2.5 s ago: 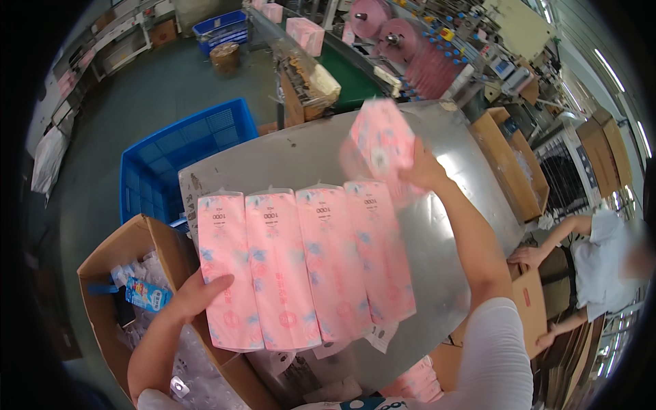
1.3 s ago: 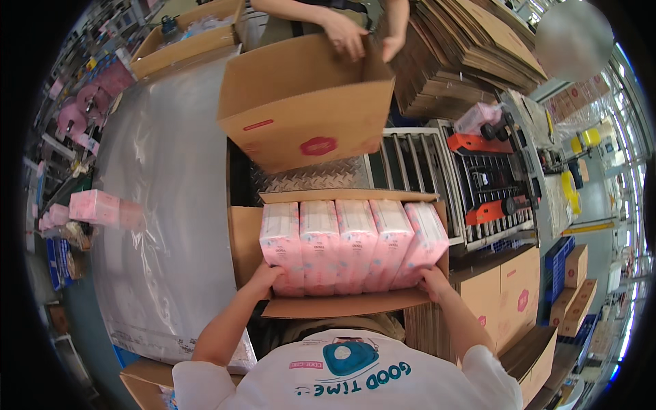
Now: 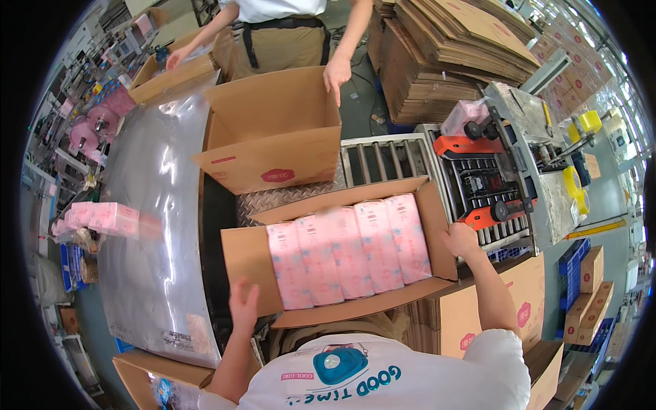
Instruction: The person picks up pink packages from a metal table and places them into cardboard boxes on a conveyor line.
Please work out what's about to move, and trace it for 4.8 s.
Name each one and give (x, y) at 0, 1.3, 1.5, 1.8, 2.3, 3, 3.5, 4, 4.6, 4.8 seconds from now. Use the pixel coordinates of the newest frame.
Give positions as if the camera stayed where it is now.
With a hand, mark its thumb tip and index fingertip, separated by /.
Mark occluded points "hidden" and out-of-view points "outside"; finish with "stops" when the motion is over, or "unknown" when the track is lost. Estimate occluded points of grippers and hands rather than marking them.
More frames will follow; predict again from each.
cardboard box with red logo: (343, 254) (377, 232) (386, 221) (455, 167) (505, 160) (512, 197) (512, 197) (512, 197) hidden hidden
cardboard box with red logo: hidden hidden hidden hidden hidden (516, 331) hidden (361, 271) (336, 250) (339, 242)
left hand: (248, 285)/(239, 274) (313, 251)/(288, 232) (310, 249)/(293, 238) (366, 206)/(351, 199) (417, 179)/(397, 175) (299, 248)/(295, 246) (303, 268)/(304, 253) (248, 257)/(226, 249) (263, 314)/(258, 312) (277, 299)/(260, 301)
right hand: (440, 236)/(450, 237) (426, 247)/(457, 233) (436, 234)/(434, 245) (434, 190)/(444, 169) (471, 184)/(482, 171) (461, 308)/(473, 296) unknown

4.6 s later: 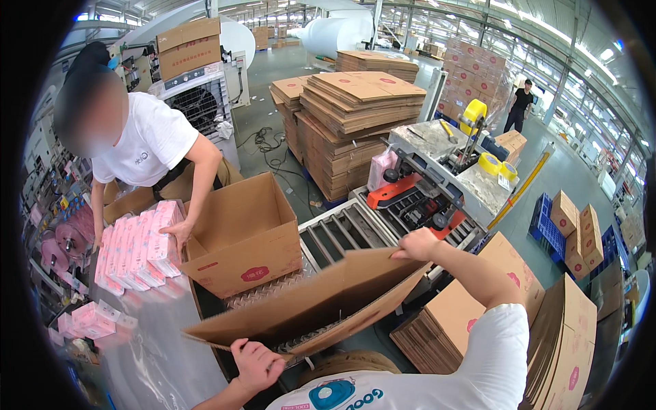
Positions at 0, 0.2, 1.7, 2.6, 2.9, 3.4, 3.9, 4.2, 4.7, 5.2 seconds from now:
cardboard box with red logo: (318, 302) (317, 294) (328, 285) (322, 295) (296, 326) (288, 306) hidden hidden hidden hidden
left hand: (280, 361)/(276, 361) (286, 339)/(274, 347) (238, 337)/(247, 329) (263, 351)/(259, 347) (250, 397)/(252, 400) outside outside outside (205, 404)/(195, 408) outside
right hand: (394, 258)/(408, 250) (388, 247)/(396, 246) (395, 246)/(389, 249) (397, 254)/(393, 254) (357, 284)/(354, 287) (342, 278)/(345, 272) (255, 320)/(248, 310) (210, 402)/(208, 400) (200, 399)/(204, 396) (223, 361)/(223, 357)

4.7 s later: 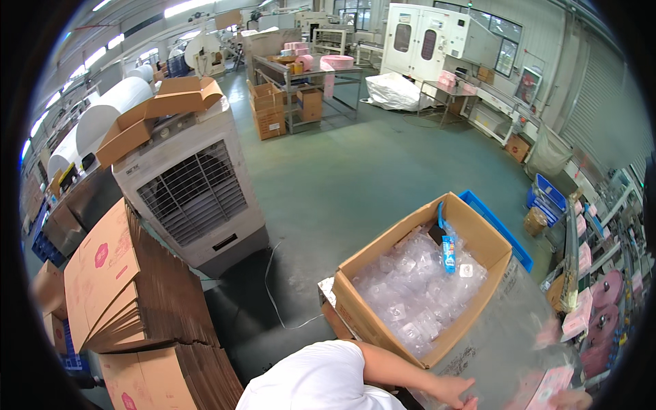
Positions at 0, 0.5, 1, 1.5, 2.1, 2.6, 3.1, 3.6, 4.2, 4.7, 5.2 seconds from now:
small clear plastic packet: (446, 361) (446, 393) outside hidden hidden hidden hidden hidden hidden hidden hidden
pink tissue pack: hidden hidden hidden (586, 336) (575, 335) (566, 322) (560, 303) (559, 302) (557, 298) (544, 304) (549, 314)
pink tissue pack: hidden hidden hidden (562, 368) (554, 379) (545, 363) (537, 331) (535, 329) (535, 323) (525, 327) (530, 337)
pink tissue pack: hidden hidden hidden hidden (588, 300) (588, 300) (564, 345) (551, 344) (551, 344) (551, 344) (546, 356)
pink tissue pack: hidden hidden hidden hidden hidden (598, 281) (598, 281) (570, 334) (529, 368) (511, 379) (510, 389)
pink tissue pack: hidden hidden hidden hidden hidden (610, 267) (610, 267) (610, 267) (610, 267) (578, 334) (558, 386)
left hand: (465, 394)/(472, 379) (411, 344)/(412, 339) outside (496, 395)/(502, 386) (567, 355)/(569, 349) (513, 350)/(517, 342) (507, 337)/(515, 318) (507, 336)/(514, 316) (509, 330)/(515, 311) (511, 306)/(518, 290) (519, 306)/(510, 313)
right hand: (470, 402)/(465, 400) outside outside outside (533, 387)/(551, 384) (526, 372)/(542, 370) (549, 359)/(565, 356) (557, 342)/(574, 337) (522, 377)/(534, 370) (559, 345)/(574, 343) (531, 404)/(517, 405)

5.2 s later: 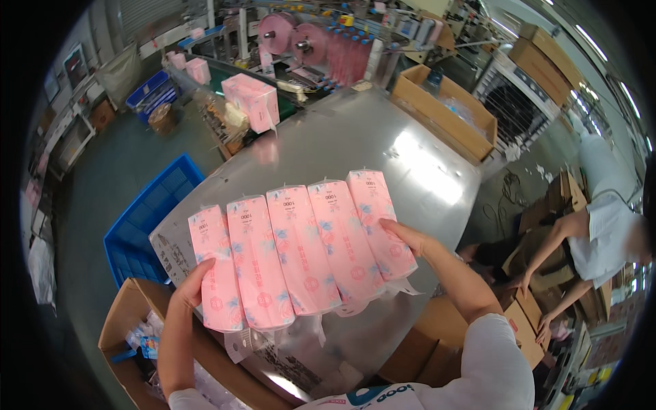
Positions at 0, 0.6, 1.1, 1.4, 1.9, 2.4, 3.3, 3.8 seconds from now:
pink tissue pack: (215, 269) (472, 334) (467, 342) (431, 336) hidden hidden hidden hidden
pink tissue pack: (259, 262) (471, 344) (451, 352) (425, 347) hidden hidden hidden hidden
pink tissue pack: (302, 250) (509, 354) (475, 361) (450, 356) hidden hidden hidden hidden
pink tissue pack: (344, 241) (505, 363) (454, 371) (436, 368) hidden hidden hidden hidden
pink tissue pack: (380, 225) (556, 362) (506, 372) (486, 365) hidden hidden hidden hidden
pink tissue pack: hidden hidden hidden hidden (306, 111) (293, 124) (198, 289) (199, 278)
pink tissue pack: hidden hidden hidden hidden (340, 173) (353, 187) (247, 282) (244, 270)
pink tissue pack: hidden hidden hidden hidden hidden (249, 90) (294, 140) (286, 248)
pink tissue pack: hidden hidden hidden hidden hidden (236, 77) (236, 77) (252, 136)
left hand: (213, 259)/(225, 260) (399, 361)/(403, 344) (410, 366)/(424, 344) (418, 344)/(418, 320) (442, 317)/(438, 315) (309, 132)/(299, 125) (256, 314)/(221, 294) (258, 301)/(224, 281)
right hand: (383, 223)/(375, 231) (503, 392)/(506, 378) (458, 393)/(477, 375) (441, 354)/(457, 347) (433, 372)/(435, 364) (350, 220)/(348, 185) (300, 158)/(311, 123) (293, 158)/(290, 130)

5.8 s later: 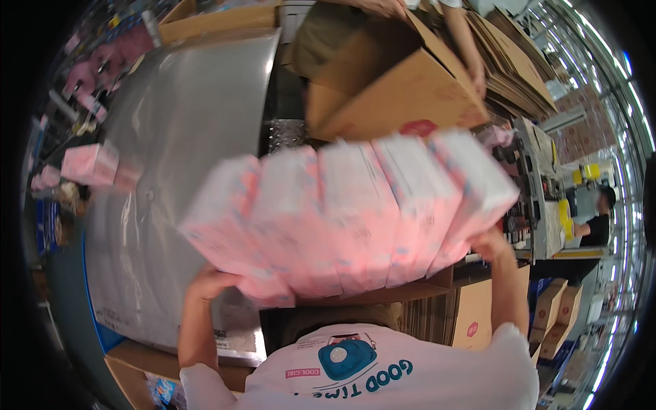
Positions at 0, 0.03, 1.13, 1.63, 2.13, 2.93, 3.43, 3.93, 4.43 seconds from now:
cardboard box with red logo: (379, 292) (379, 292) (384, 240) (428, 238) (434, 241) (451, 223) (480, 234) (520, 190) (540, 170)
pink tissue pack: (236, 231) (255, 229) (348, 247) (348, 247) (348, 247) hidden hidden hidden hidden
pink tissue pack: (294, 223) (315, 228) (388, 244) (388, 244) (388, 244) hidden hidden hidden hidden
pink tissue pack: (359, 215) (372, 224) (425, 242) (425, 242) (425, 242) hidden hidden hidden hidden
pink tissue pack: (418, 208) (427, 219) (453, 239) (453, 239) (453, 239) hidden hidden hidden hidden
pink tissue pack: (472, 197) (475, 213) (484, 237) (484, 237) hidden hidden hidden hidden hidden
left hand: (237, 277)/(240, 252) (255, 277)/(259, 255) (305, 261)/(293, 243) (305, 261)/(307, 261) (316, 245)/(298, 226) (410, 180)/(404, 169) (396, 254)/(403, 227) (386, 227)/(381, 204) (453, 192)/(451, 174)
right hand: (462, 242)/(451, 213) (459, 254)/(452, 226) (438, 231)/(445, 216) (447, 228)/(447, 231) (438, 246)/(439, 244) (429, 247)/(442, 209) (428, 248)/(447, 226) (462, 205)/(475, 202) (484, 191)/(490, 183)

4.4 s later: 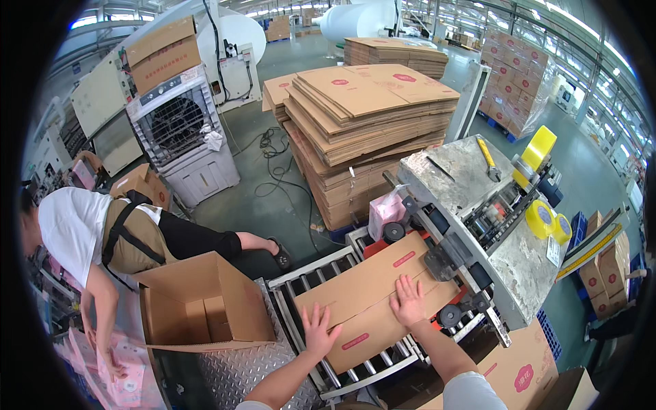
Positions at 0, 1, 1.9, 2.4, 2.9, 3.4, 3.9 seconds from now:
cardboard box with red logo: (512, 374) (523, 397) outside outside (258, 392) (245, 395) (244, 387)
left hand: (341, 328)/(328, 310) outside outside outside outside (180, 383)/(167, 369) (191, 406)/(173, 388)
right hand: (392, 299)/(399, 281) outside outside outside/(356, 400) outside outside/(276, 400) (341, 361)/(337, 361)

